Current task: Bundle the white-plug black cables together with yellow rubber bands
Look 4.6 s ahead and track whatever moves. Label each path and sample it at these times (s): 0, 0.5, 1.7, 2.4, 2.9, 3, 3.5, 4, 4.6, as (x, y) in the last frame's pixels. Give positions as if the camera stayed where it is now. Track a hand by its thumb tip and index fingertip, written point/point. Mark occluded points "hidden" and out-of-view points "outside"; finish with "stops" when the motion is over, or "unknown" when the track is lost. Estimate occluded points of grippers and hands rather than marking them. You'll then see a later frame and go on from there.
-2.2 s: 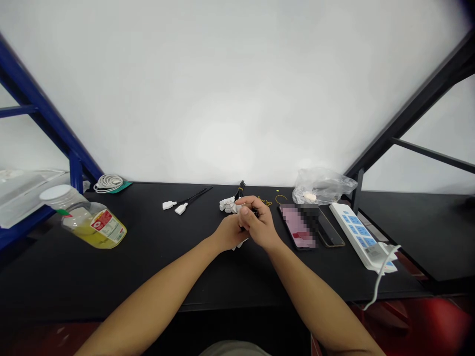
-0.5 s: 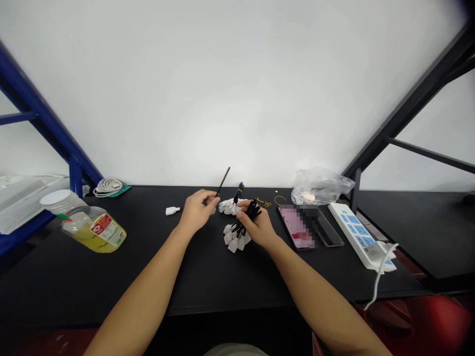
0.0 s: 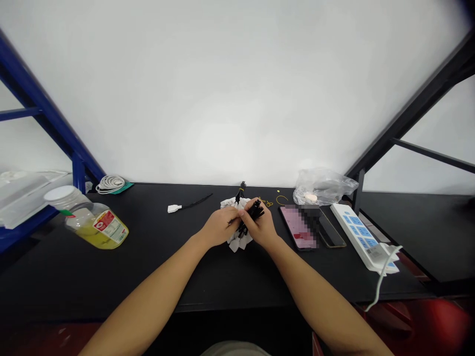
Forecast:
left hand: (240, 217)/(244, 222) (199, 201)/(198, 197) (249, 247)/(250, 210) (249, 236)/(256, 213) (248, 229)/(258, 210) (248, 227)/(260, 213) (248, 226)/(255, 220) (245, 224)/(252, 220) (246, 230)/(254, 223)
right hand: (242, 210)/(245, 213) (241, 210)/(245, 216) (241, 211)/(242, 217) (236, 216)/(240, 219) (236, 217)/(238, 208) (237, 216)/(237, 209) (234, 219)/(237, 218) (232, 221)/(235, 220) (233, 232)/(239, 221)

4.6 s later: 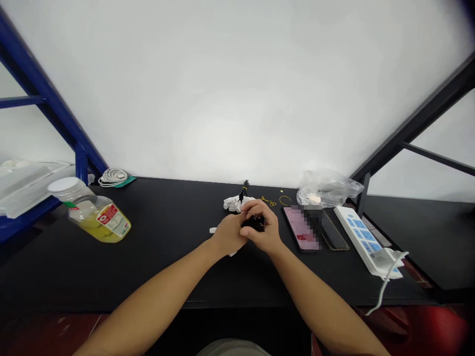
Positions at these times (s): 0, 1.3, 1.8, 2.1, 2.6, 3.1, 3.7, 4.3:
bundle of black cables with white plugs: (241, 228) (232, 215) stops
yellow rubber band: (272, 203) hidden hidden hidden (268, 208) (265, 209) (261, 203) (248, 208)
left hand: (250, 229)/(258, 222) (244, 208)/(235, 215) (243, 209)/(238, 213) (245, 207)/(245, 211) (246, 211)/(244, 217) (248, 211)/(243, 216) (247, 208)/(245, 213) (250, 213)/(249, 211)
right hand: (239, 232)/(245, 220) (263, 199)/(262, 194) (265, 210)/(265, 205) (268, 206)/(265, 202) (272, 208)/(267, 206) (269, 210)/(266, 215) (264, 203)/(261, 205) (250, 210)/(247, 209)

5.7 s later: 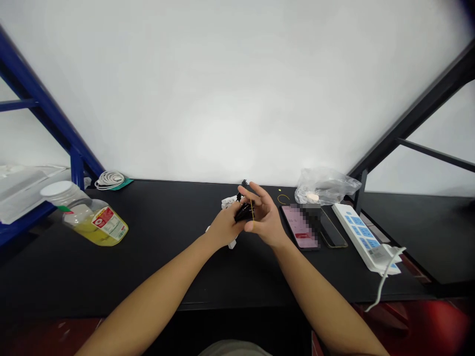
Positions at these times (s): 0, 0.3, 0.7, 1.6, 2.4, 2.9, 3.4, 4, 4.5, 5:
yellow rubber band: (252, 210) (238, 213) (240, 216) (252, 208) (252, 208) (255, 205) (243, 209) (251, 213) (256, 209) (247, 215)
right hand: (247, 228)/(251, 184) (231, 226)/(242, 190) (236, 238)/(247, 184) (263, 203)/(271, 213) (254, 207)/(244, 202) (247, 217)/(245, 196) (240, 214)/(242, 201) (259, 213)/(256, 213) (250, 216)/(246, 206) (233, 233)/(234, 236)

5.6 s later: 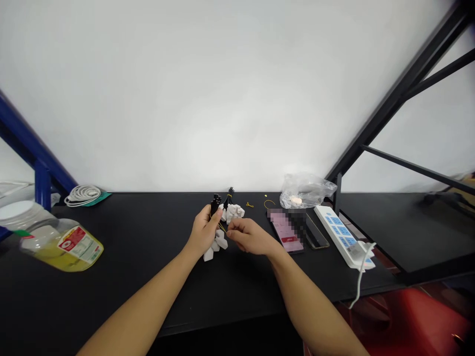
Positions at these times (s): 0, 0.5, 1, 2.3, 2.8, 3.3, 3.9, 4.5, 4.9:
bundle of black cables with white plugs: (215, 223) (216, 225) (224, 227) (221, 232) (206, 225) (185, 206) (163, 206) stops
bundle of black cables with white plugs: (229, 205) (229, 205) (229, 205) (229, 205) (229, 205) (229, 205) (229, 205) (227, 209) (214, 225)
yellow rubber band: (223, 229) (226, 230) (236, 216) (227, 225) (209, 212) (197, 205) (182, 196) stops
yellow rubber band: (230, 195) (230, 195) (230, 195) (230, 195) (230, 195) (230, 195) (230, 195) (233, 197) (221, 209)
left hand: (221, 209)/(217, 217) (223, 210)/(219, 219) (230, 220)/(229, 225) (231, 231)/(231, 229) (211, 217)/(215, 218) (203, 191)/(195, 191) (214, 200)/(207, 197) (215, 202)/(213, 202) (223, 213)/(221, 212)
right hand: (228, 232)/(231, 237) (234, 240)/(229, 241) (250, 204)/(237, 205) (230, 222)/(234, 217) (242, 211)/(242, 200) (224, 229)/(223, 221) (234, 215)/(239, 200) (235, 219)/(232, 209) (217, 245)/(214, 230)

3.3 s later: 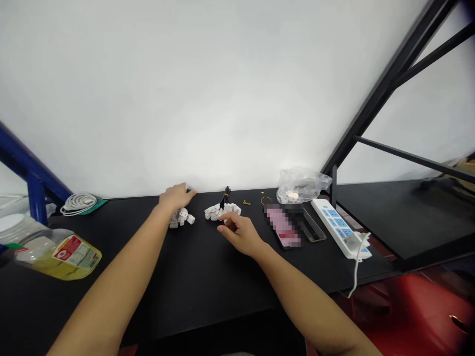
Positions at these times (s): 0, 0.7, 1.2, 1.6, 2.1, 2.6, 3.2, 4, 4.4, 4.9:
bundle of black cables with white plugs: (181, 208) (158, 209) stops
bundle of black cables with white plugs: (223, 206) (223, 206) (223, 208) (210, 224) (217, 229) (218, 234) (216, 234) (214, 240) (210, 231) (208, 226)
yellow rubber band: (188, 206) (173, 199) stops
yellow rubber band: (226, 195) (226, 195) (229, 196) (216, 208) (223, 211) (223, 216) (222, 216) (232, 210) (242, 207) (241, 205)
left hand: (199, 191)/(191, 192) (210, 199)/(204, 197) (211, 202)/(210, 202) (219, 213)/(217, 211) (228, 226)/(231, 216) (228, 229)/(231, 217) (221, 227)/(220, 212) (224, 236)/(230, 218) (223, 222)/(228, 211) (220, 214)/(215, 216)
right hand: (220, 228)/(219, 220) (230, 213)/(235, 199) (232, 218)/(228, 208) (214, 244)/(209, 229) (227, 216)/(226, 214) (227, 219)/(224, 217) (225, 219)/(222, 218) (237, 209)/(238, 211) (246, 209)/(246, 211) (253, 202)/(252, 205)

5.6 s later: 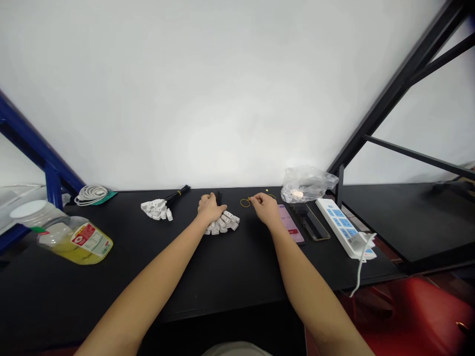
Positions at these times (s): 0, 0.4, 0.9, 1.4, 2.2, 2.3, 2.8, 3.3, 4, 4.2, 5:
bundle of black cables with white plugs: (166, 203) (167, 203) (188, 225) (209, 234) (219, 235) (223, 231) (190, 215) (186, 216) (184, 214) (183, 215) (155, 221)
yellow rubber band: (180, 193) (187, 197) (199, 203) (216, 217) (227, 216) (232, 211) (248, 203) (242, 213) (242, 211) stops
left hand: (226, 205)/(217, 198) (193, 198)/(184, 193) (207, 195)/(207, 203) (208, 197)/(227, 206) (235, 229)/(236, 214) (234, 228)/(236, 226) (200, 204)/(202, 200) (187, 198)/(186, 202) (204, 211)/(208, 209) (202, 213)/(203, 214) (180, 218)/(183, 215)
right hand: (252, 198)/(252, 202) (252, 197)/(253, 202) (232, 210)/(231, 211) (221, 221)/(220, 218) (234, 217)/(233, 219) (238, 213)/(237, 215) (251, 205)/(252, 208) (244, 214)/(246, 216) (245, 215)/(245, 217) (245, 215)/(245, 217) (247, 211)/(248, 214)

